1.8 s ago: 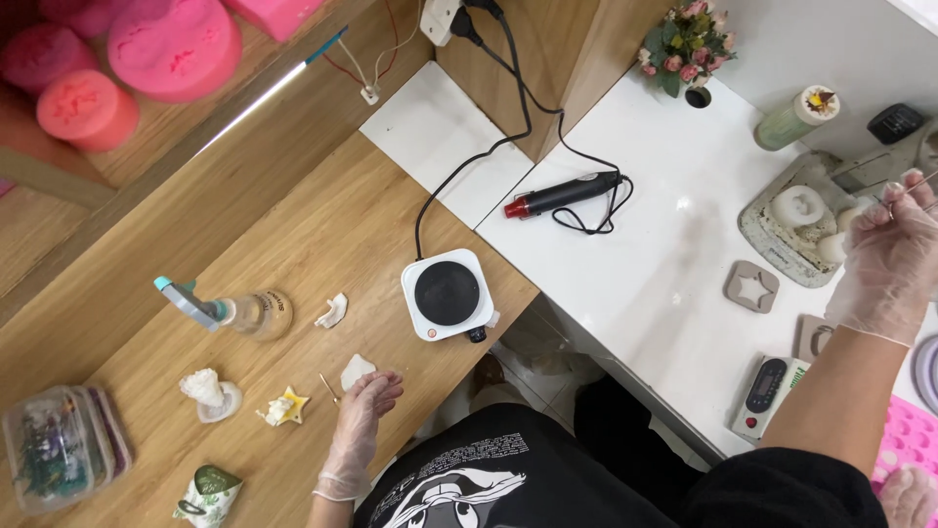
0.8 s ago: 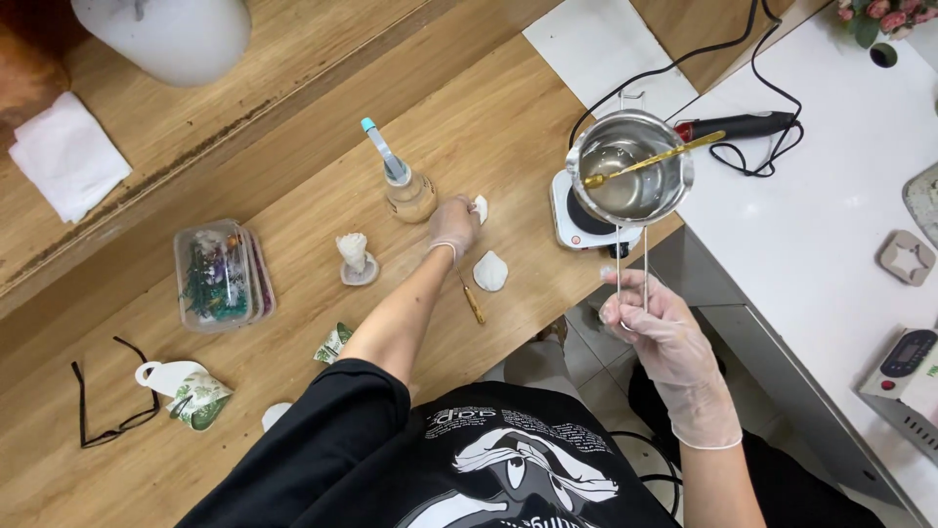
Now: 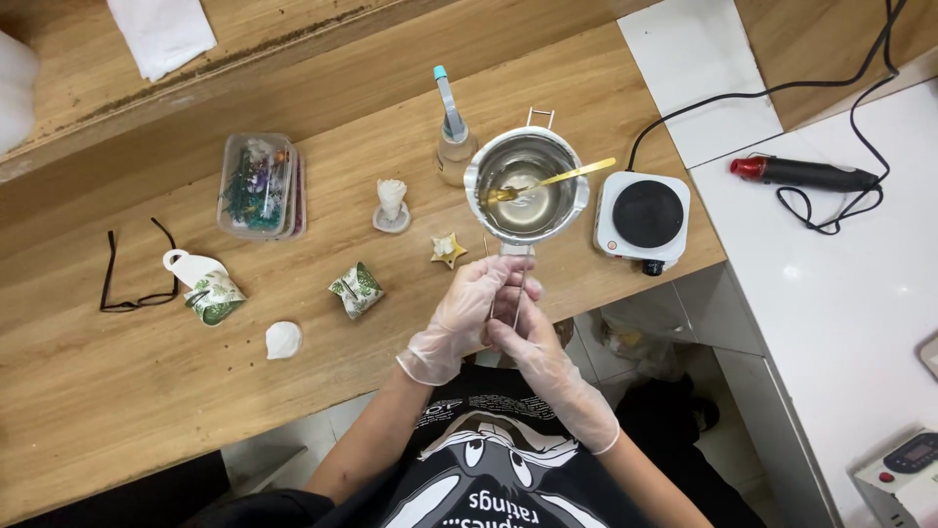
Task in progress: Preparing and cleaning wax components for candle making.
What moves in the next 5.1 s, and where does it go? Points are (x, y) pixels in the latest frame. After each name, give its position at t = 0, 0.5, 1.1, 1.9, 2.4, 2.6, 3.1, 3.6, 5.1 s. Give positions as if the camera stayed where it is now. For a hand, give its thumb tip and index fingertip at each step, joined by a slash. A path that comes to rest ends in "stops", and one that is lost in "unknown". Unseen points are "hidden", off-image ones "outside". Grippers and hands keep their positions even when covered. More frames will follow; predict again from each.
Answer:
steel melting pot with wire handle and gold spoon: (526, 186) (459, 193) (451, 198) (543, 174) (552, 169) (552, 173) (552, 172) (541, 164) (550, 177)
large white tissue: (528, 224) (529, 250) (525, 262) (529, 282) (546, 285) (546, 289) (551, 299) (540, 289) (581, 248)
left hand: (505, 260)/(530, 267) (431, 268)/(456, 280) (474, 285)/(463, 279) (527, 271)/(524, 258) (524, 279)/(527, 257) (522, 281)/(527, 260) (546, 280)/(530, 258) (525, 277)/(523, 252) (488, 237)/(496, 266)
right hand: (491, 326)/(485, 298) (520, 277)/(515, 260) (531, 258)/(536, 259) (534, 299)/(545, 280) (571, 282)/(559, 270) (582, 285)/(570, 265) (572, 294)/(585, 294) (590, 285)/(576, 274) (664, 252)/(581, 218)

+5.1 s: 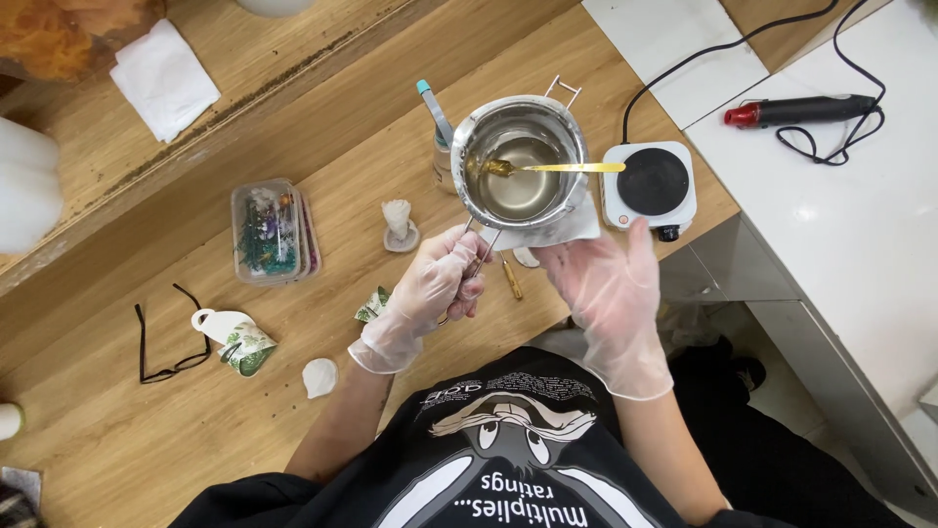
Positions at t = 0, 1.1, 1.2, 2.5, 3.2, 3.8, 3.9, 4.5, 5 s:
steel melting pot with wire handle and gold spoon: (519, 164) (517, 173) (515, 170) (506, 164) (515, 176) (536, 191) (535, 186) (523, 183) (501, 187)
large white tissue: (564, 226) (568, 234) (593, 223) (572, 244) (594, 222) (445, 195) (454, 224) (638, 166) (526, 128)
left hand: (472, 235)/(487, 261) (466, 242)/(479, 268) (467, 243)/(479, 269) (456, 235)/(468, 263) (462, 246)/(476, 274) (472, 253)/(482, 284) (471, 249)/(482, 279) (472, 242)/(481, 272) (461, 248)/(473, 275)
right hand: (645, 212)/(559, 198) (623, 213)/(561, 212) (632, 212)/(595, 203) (598, 253)/(585, 233) (639, 228)/(599, 202) (570, 169)/(524, 165) (563, 193)/(519, 184) (715, 180)/(647, 168) (588, 206)/(561, 219)

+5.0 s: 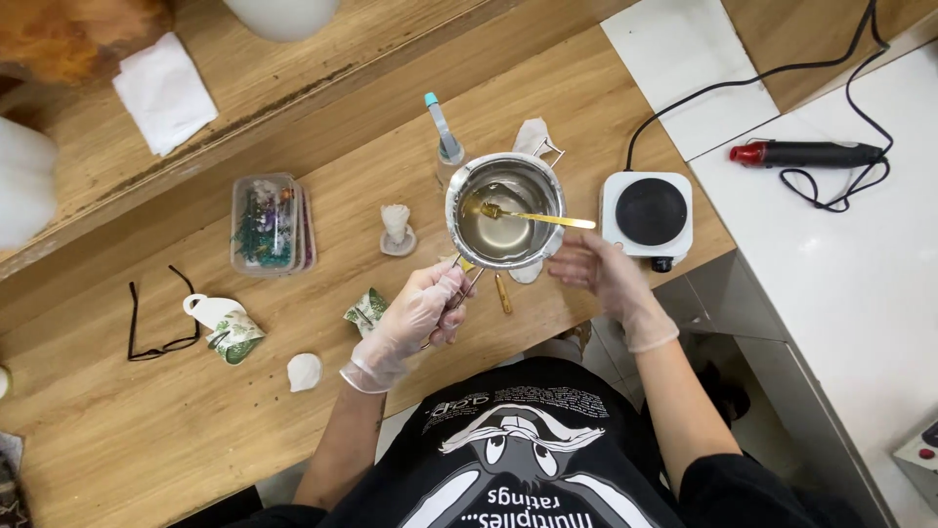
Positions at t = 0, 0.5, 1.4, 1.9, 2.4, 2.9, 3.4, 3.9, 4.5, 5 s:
steel melting pot with wire handle and gold spoon: (506, 211) (652, 192) (659, 132) (675, 129) (669, 136) (661, 133) (659, 132) (666, 135) (659, 133) (628, 162)
small folded white tissue: hidden hidden (697, 206) (696, 206) (703, 183) (675, 196) (656, 205) (618, 195) (716, 199) (690, 129)
left hand: (460, 268)/(469, 296) (603, 225)/(596, 245) (617, 168)/(613, 192) (633, 163)/(621, 182) (608, 168)/(608, 192) (600, 170)/(602, 192) (599, 169)/(600, 193) (599, 172)/(597, 191) (568, 180)/(575, 193) (529, 209)/(539, 222)
right hand: (590, 233)/(563, 242) (658, 266)/(683, 247) (677, 214)/(724, 187) (694, 215)/(706, 198) (709, 176)/(715, 173) (679, 189)/(684, 189) (656, 204)/(659, 198) (628, 215)/(621, 198) (711, 205)/(712, 188) (689, 130)/(687, 128)

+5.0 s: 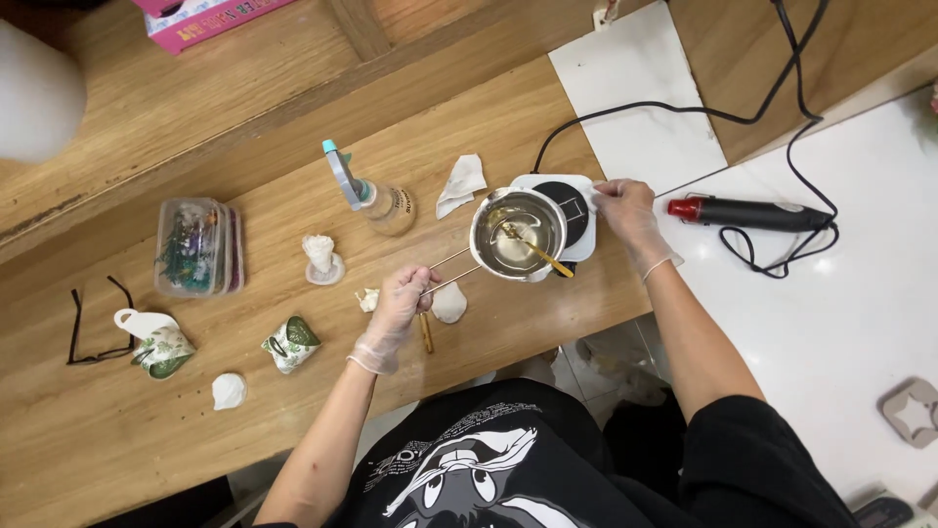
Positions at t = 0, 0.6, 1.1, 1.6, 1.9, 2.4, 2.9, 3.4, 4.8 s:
steel melting pot with wire handle and gold spoon: (517, 233) (482, 248) (467, 253) (483, 230) (558, 190) (586, 193) (604, 173) stops
small folded white tissue: (598, 192) (596, 186) (536, 188) (588, 122) (672, 243) (626, 310) (526, 317) (492, 188) (492, 188)
left hand: (425, 269)/(438, 281) (397, 305)/(411, 314) (381, 319)/(396, 326) (393, 291)/(410, 299) (462, 234)/(475, 243) (500, 233)/(509, 241) (415, 263)/(432, 265) (298, 368)/(316, 362) (187, 429)/(202, 421)
right hand: (594, 195)/(595, 191) (597, 189)/(598, 184) (539, 188)/(533, 183) (582, 129)/(585, 122) (670, 239)/(676, 237) (629, 310)/(634, 306) (524, 318)/(526, 319) (458, 281)/(453, 280) (328, 370)/(336, 351)

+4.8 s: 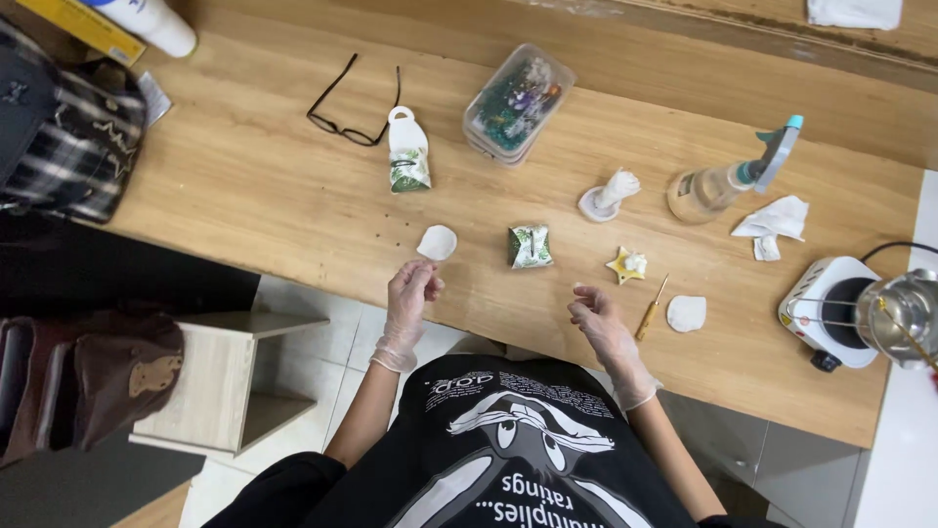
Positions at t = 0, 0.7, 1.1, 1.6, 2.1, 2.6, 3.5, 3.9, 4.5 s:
white petal-shaped mold: (437, 242) (437, 242) (451, 255) (467, 241) (608, 302) (742, 309) (786, 292) (789, 295) (790, 301)
wooden-handled needle tool: (649, 312) (649, 312) (649, 312) (654, 305) (645, 309) (907, 420) outside outside outside
left hand: (426, 267)/(436, 269) (404, 281)/(401, 271) (437, 269)/(440, 216) (460, 252)/(469, 229) (604, 253)/(644, 284) (775, 279)/(840, 306) (821, 252)/(916, 266) (833, 258)/(930, 279) (840, 260)/(930, 283)
right hand: (575, 306)/(577, 292) (540, 322)/(540, 310) (525, 326)/(531, 317) (615, 326)/(629, 315) (635, 319)/(660, 294) outside outside outside outside

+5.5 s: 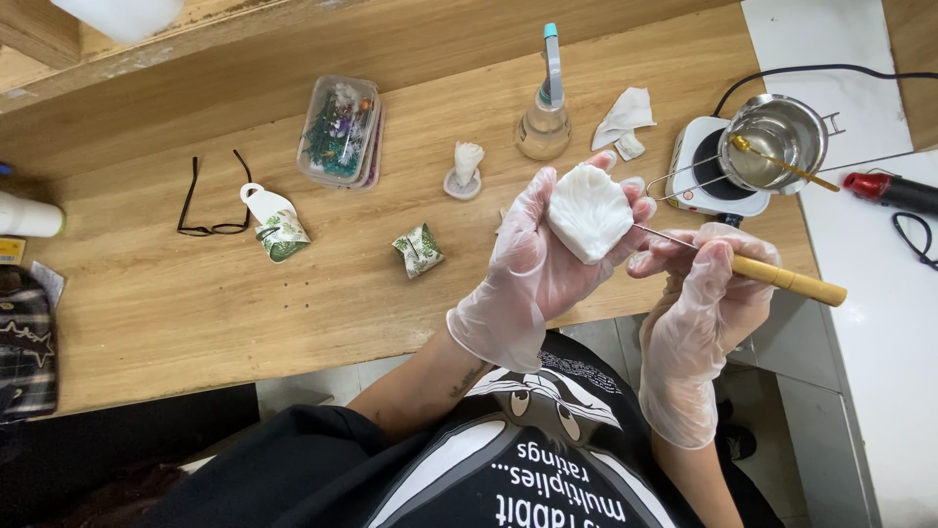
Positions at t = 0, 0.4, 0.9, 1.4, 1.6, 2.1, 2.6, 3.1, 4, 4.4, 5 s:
white petal-shaped mold: (591, 213) (589, 217) (595, 219) (595, 223) (598, 226) (596, 226) (598, 228) (605, 240) (608, 251) (607, 253) (611, 269)
wooden-handled needle tool: (750, 267) (748, 261) (767, 263) (764, 261) (763, 261) (761, 260) (767, 258) (768, 253) (768, 236) (762, 231) (732, 191)
left hand: (543, 169)/(605, 157) (546, 171)/(612, 161) (554, 170)/(626, 170) (555, 173)/(629, 174) (559, 175)/(633, 177) (558, 173)/(633, 181) (560, 174)/(637, 183) (571, 177)/(651, 198) (587, 185)/(659, 228) (586, 188)/(657, 234) (600, 199)/(663, 258)
right hand: (722, 247)/(707, 248) (726, 240)/(708, 245) (748, 241)/(724, 250) (739, 238)/(721, 246) (739, 237)/(719, 245) (735, 237)/(717, 245) (740, 236)/(722, 242) (738, 231)/(723, 239) (743, 220)/(729, 229) (735, 216)/(722, 221) (694, 197)/(686, 204)

